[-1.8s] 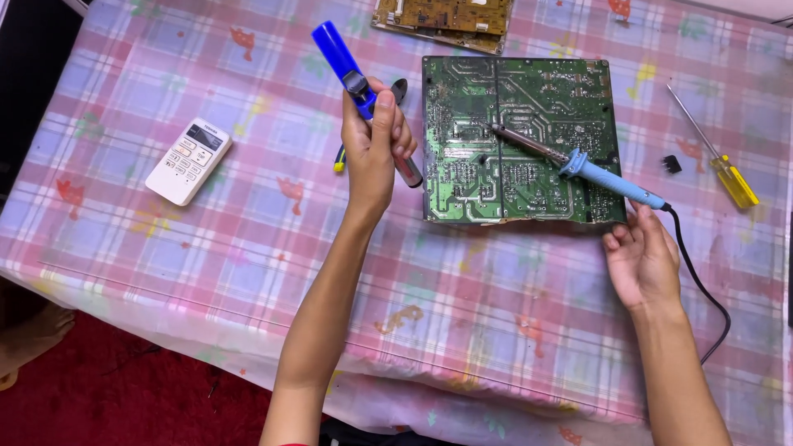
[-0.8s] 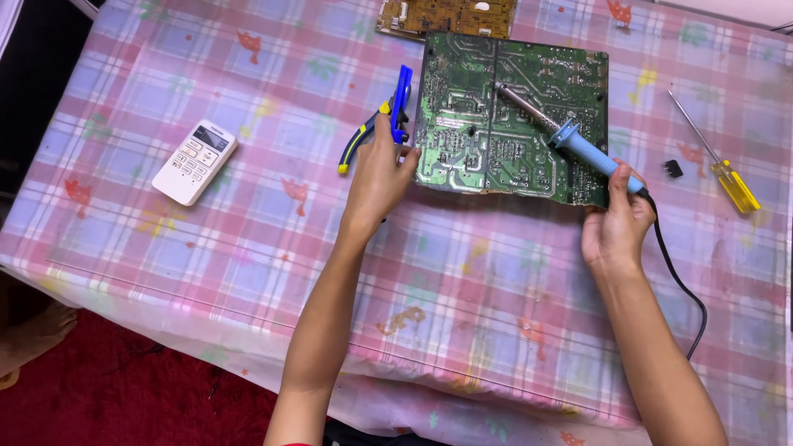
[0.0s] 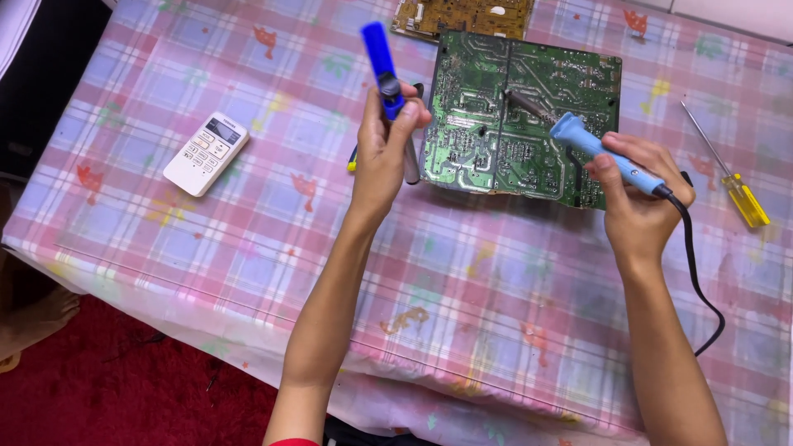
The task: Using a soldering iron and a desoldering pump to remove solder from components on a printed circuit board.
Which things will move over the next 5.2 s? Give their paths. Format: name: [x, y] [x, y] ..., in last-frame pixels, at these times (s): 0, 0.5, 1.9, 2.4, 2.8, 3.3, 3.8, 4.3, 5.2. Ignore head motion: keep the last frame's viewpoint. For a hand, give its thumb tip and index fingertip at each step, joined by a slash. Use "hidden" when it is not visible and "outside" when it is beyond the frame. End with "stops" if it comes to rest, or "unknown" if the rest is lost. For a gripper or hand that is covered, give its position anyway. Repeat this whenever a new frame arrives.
blue desoldering pump: [394, 105] [391, 98] [460, 133] [461, 133] [454, 132] stops
light blue soldering iron: [570, 130] [614, 197] [629, 219] stops
left hand: [411, 106]/[414, 94] [411, 104]/[388, 59] [474, 139]/[464, 120] [472, 140]/[465, 122] [467, 137]/[457, 121] [466, 135]/[456, 120] stops
right hand: [602, 151]/[606, 144] [634, 218]/[646, 211] [666, 236]/[670, 232] [663, 233]/[669, 229] [671, 236]/[675, 236] [670, 234]/[671, 236] stops

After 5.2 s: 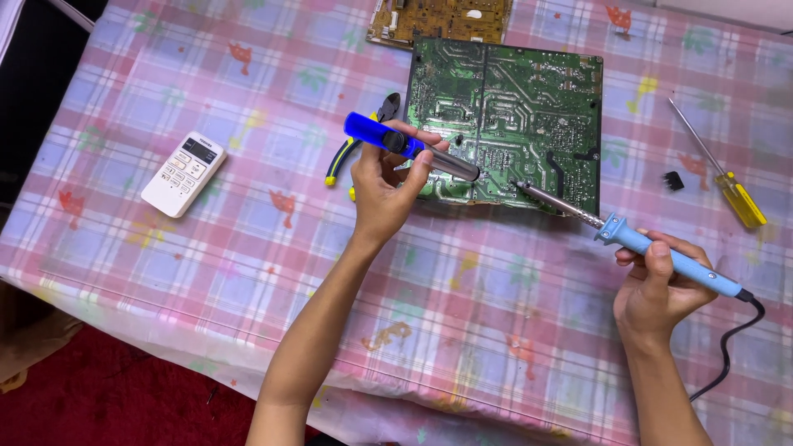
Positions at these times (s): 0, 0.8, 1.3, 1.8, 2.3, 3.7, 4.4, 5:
blue desoldering pump: [413, 149] [416, 150] [420, 152] [414, 148] [413, 150] [345, 133] [354, 133] [334, 138]
light blue soldering iron: [615, 230] [612, 228] [614, 227] [616, 228] [615, 228] [709, 217] [695, 242] [623, 231]
left hand: [428, 151]/[414, 136] [431, 154]/[417, 138] [433, 154]/[419, 141] [427, 153]/[414, 137] [428, 152]/[412, 136] [362, 125]/[346, 119] [371, 132]/[356, 121] [351, 128]/[336, 123]
right hand: [658, 240]/[654, 244] [657, 237]/[654, 239] [660, 237]/[653, 237] [663, 237]/[657, 239] [662, 238]/[656, 241] [750, 237]/[755, 239] [757, 247]/[753, 256] [641, 249]/[658, 247]

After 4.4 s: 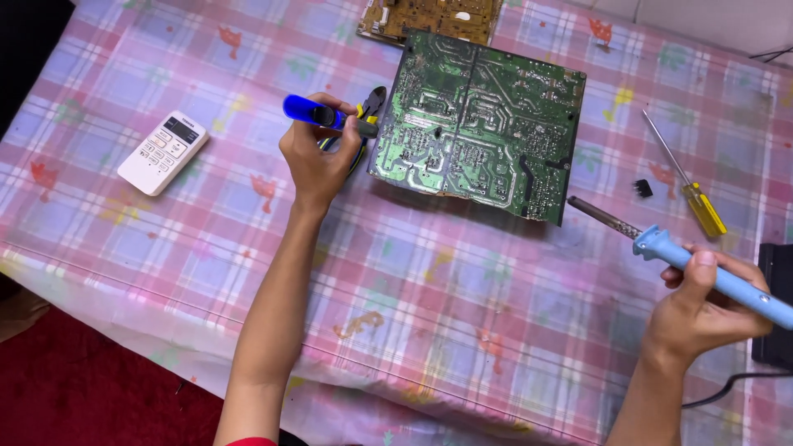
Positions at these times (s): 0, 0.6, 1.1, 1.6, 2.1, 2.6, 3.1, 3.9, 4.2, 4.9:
blue desoldering pump: [335, 118] [313, 119] [375, 132] [372, 131] [376, 132] [366, 130] [360, 128] stops
light blue soldering iron: [654, 243] [589, 230] [586, 228] [587, 229] [586, 229] [577, 229] [573, 230] [575, 225] [587, 229] [579, 229]
left hand: [352, 118]/[337, 105] [330, 111]/[317, 105] [390, 136]/[368, 106] [389, 136]/[370, 112] [391, 134]/[376, 118] [383, 131]/[371, 114] [375, 127]/[369, 113] [373, 126]/[364, 113] [371, 126]/[360, 111] [370, 125]/[357, 111]
right hand: [709, 249]/[705, 258] [604, 247]/[620, 246] [613, 247]/[626, 244] [614, 247]/[627, 242] [614, 247]/[624, 242] [606, 249]/[614, 243] [602, 243]/[610, 241] [606, 235]/[609, 237] [620, 240]/[622, 240] [608, 244]/[617, 240]

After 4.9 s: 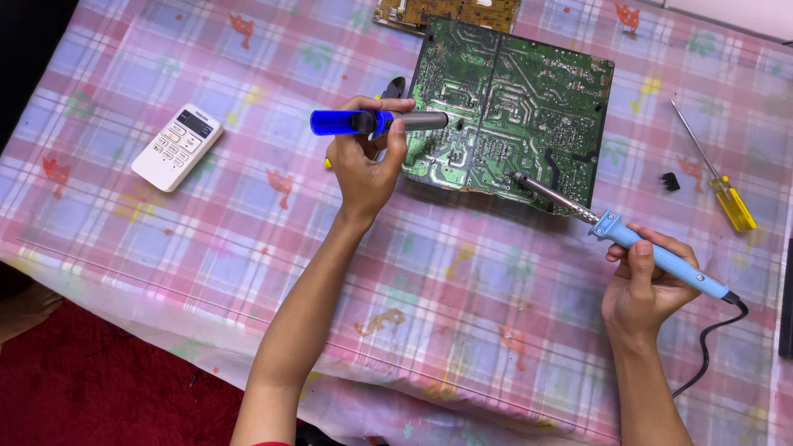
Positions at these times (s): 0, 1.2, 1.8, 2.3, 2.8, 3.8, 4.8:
light blue soldering iron: [608, 225] [604, 228] [609, 231] [604, 232] [592, 239] [580, 241] [570, 245]
right hand: [640, 241]/[648, 237] [636, 244]/[647, 241] [641, 248]/[651, 243] [637, 248]/[645, 243] [617, 258]/[626, 254] [593, 263]/[606, 258] [572, 272]/[584, 270]

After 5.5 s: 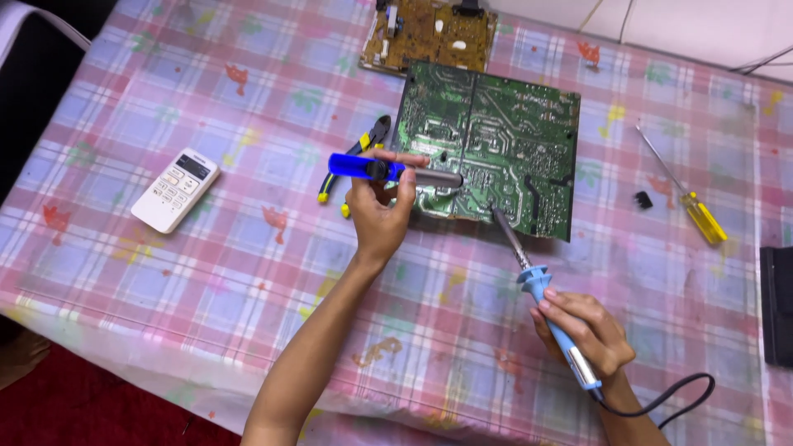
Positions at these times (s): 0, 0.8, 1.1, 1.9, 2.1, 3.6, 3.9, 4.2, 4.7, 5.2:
blue desoldering pump: [395, 172] [393, 173] [382, 173] [409, 183] [398, 177] [374, 172] [374, 173] [374, 173] [403, 175] [414, 182]
light blue soldering iron: [535, 279] [545, 275] [556, 272] [547, 275] [547, 275] [554, 273] [553, 273] [551, 274] [549, 272] [583, 249]
left hand: [408, 170]/[394, 159] [405, 171]/[392, 160] [395, 170]/[382, 159] [425, 183]/[416, 171] [413, 175]/[411, 166] [388, 165]/[379, 160] [387, 166]/[378, 160] [388, 166]/[377, 161] [415, 175]/[399, 157] [426, 186]/[405, 164]
right hand: [536, 307]/[544, 303] [552, 301]/[564, 296] [559, 297]/[572, 294] [553, 301]/[565, 296] [553, 301]/[565, 296] [563, 296]/[579, 291] [562, 296]/[577, 292] [560, 298]/[576, 293] [557, 296]/[572, 291] [614, 259]/[620, 261]

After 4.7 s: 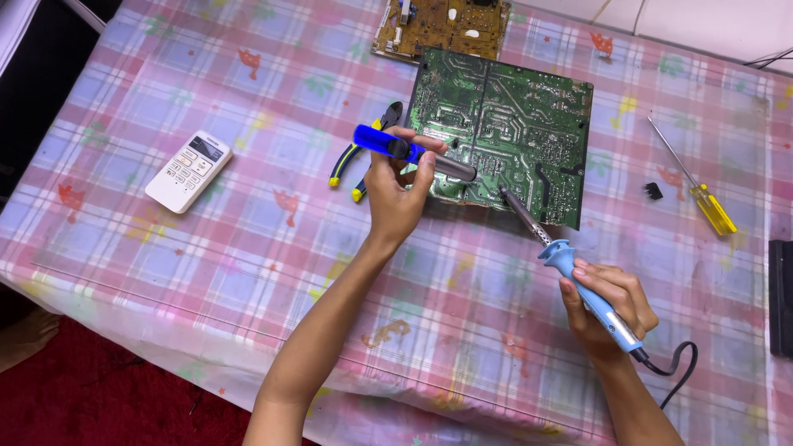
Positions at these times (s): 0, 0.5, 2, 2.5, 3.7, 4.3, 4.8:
blue desoldering pump: [415, 154] [427, 160] [406, 154] [402, 154] [419, 180] [397, 155] [376, 138]
light blue soldering iron: [558, 254] [591, 234] [579, 246] [571, 251] stops
left hand: [427, 154]/[411, 135] [438, 165]/[417, 142] [416, 153]/[393, 137] [411, 152]/[388, 137] [445, 179]/[425, 157] [405, 140]/[396, 134] [397, 135]/[365, 117]
right hand: [565, 278]/[580, 273] [622, 243]/[627, 246] [600, 264]/[612, 261] [586, 272]/[603, 266] [579, 273]/[596, 267] stops

